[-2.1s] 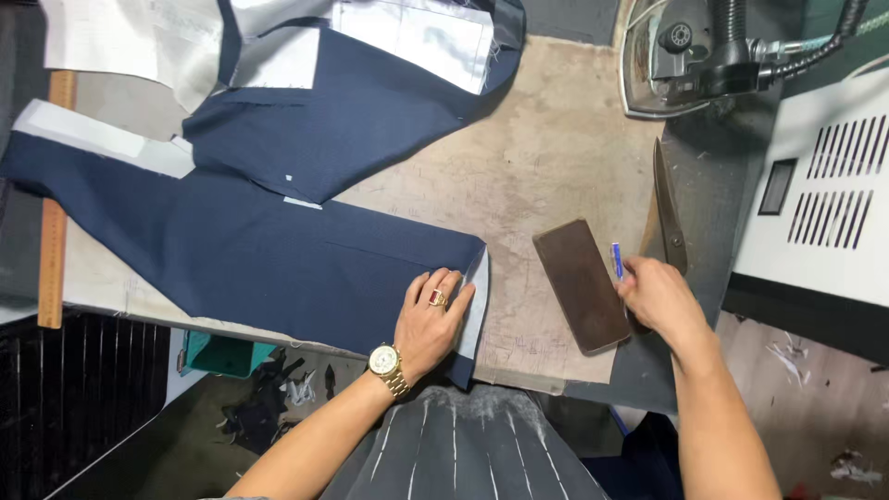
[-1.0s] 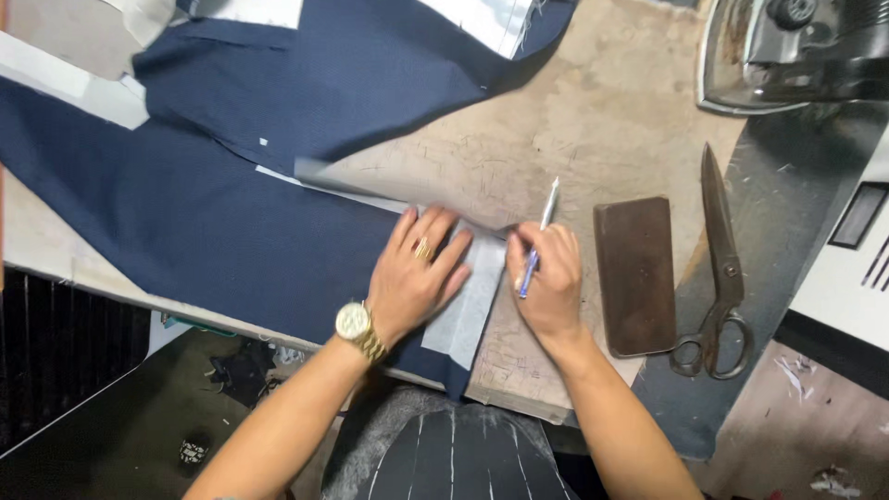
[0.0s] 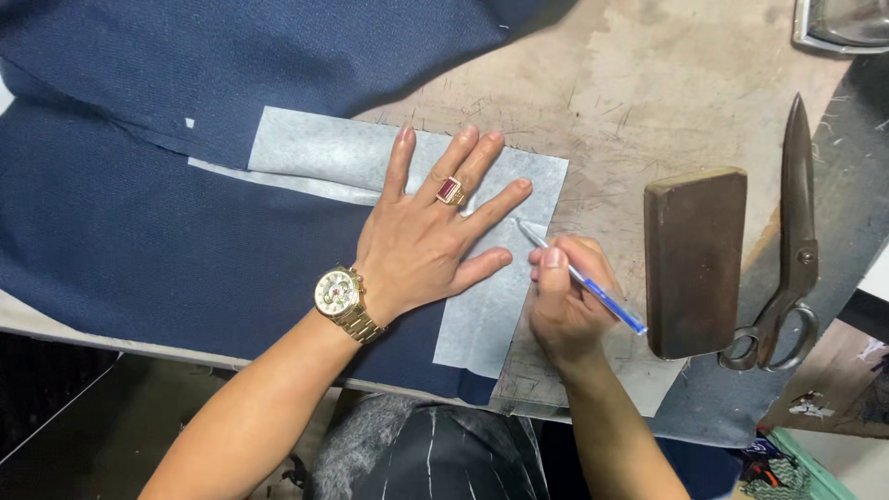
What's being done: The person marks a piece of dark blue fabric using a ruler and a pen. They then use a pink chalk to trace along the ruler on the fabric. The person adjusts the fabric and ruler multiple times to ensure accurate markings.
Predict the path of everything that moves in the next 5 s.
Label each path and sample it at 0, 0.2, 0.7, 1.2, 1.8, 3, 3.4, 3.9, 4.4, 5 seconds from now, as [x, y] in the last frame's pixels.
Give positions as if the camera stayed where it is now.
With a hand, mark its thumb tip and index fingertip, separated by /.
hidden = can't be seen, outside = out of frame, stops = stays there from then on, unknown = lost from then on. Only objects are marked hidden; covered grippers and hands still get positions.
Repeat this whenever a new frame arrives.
blue and clear pen: [581, 278] [569, 280] [574, 278] [566, 273] [562, 271] [494, 301] [416, 279] [403, 291] [410, 295] [453, 305]
clear plastic ruler: hidden hidden hidden hidden hidden outside outside outside outside [379, 345]
left hand: [513, 257]/[531, 182] [517, 260]/[529, 177] [520, 259]/[530, 174] [518, 255]/[529, 174] [517, 256]/[527, 175] [440, 318]/[434, 268] outside outside outside [388, 357]/[330, 296]
right hand: [555, 251]/[544, 248] [546, 253]/[530, 257] [541, 239]/[527, 249] [535, 235]/[521, 245] [532, 235]/[520, 240] [488, 264]/[492, 245] [408, 255]/[402, 236] [416, 256]/[398, 237] [417, 265]/[395, 256] [444, 282]/[421, 273]

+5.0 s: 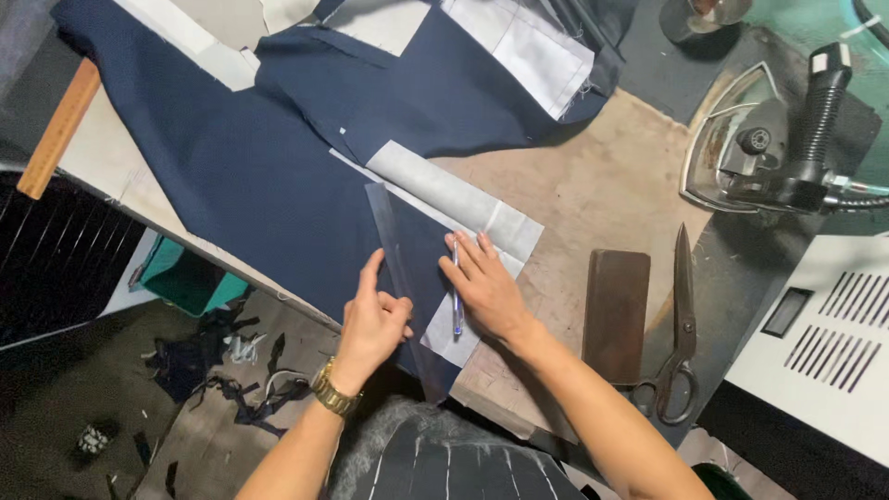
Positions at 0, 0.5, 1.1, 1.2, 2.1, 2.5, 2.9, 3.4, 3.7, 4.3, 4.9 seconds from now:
blue and clear pen: [456, 289] [472, 259] [528, 279] [536, 281] [532, 282] stops
clear plastic ruler: [403, 292] [469, 273] [489, 253] [489, 251] [499, 240] stops
left hand: [405, 304]/[379, 255] [467, 273]/[458, 231] [496, 265]/[482, 211] [496, 262]/[482, 208] [497, 251]/[499, 209] unknown
right hand: [454, 272]/[442, 260] [470, 245]/[453, 226] [515, 266]/[518, 249] [523, 267]/[527, 249] [506, 280]/[521, 256] stops

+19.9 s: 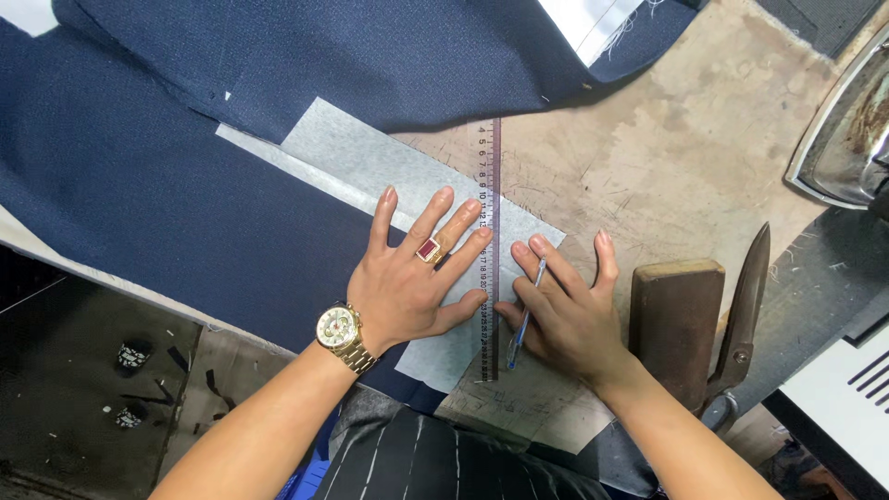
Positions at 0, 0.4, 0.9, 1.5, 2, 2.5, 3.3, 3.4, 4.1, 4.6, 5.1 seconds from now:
left hand: [487, 289]/[493, 231] [490, 294]/[493, 235] [488, 297]/[494, 239] [488, 297]/[495, 238] [488, 298]/[496, 239] [488, 298]/[496, 236] [490, 291]/[494, 231] [489, 291]/[494, 231] [491, 296]/[495, 237] [493, 308]/[492, 236] [492, 305]/[496, 234]

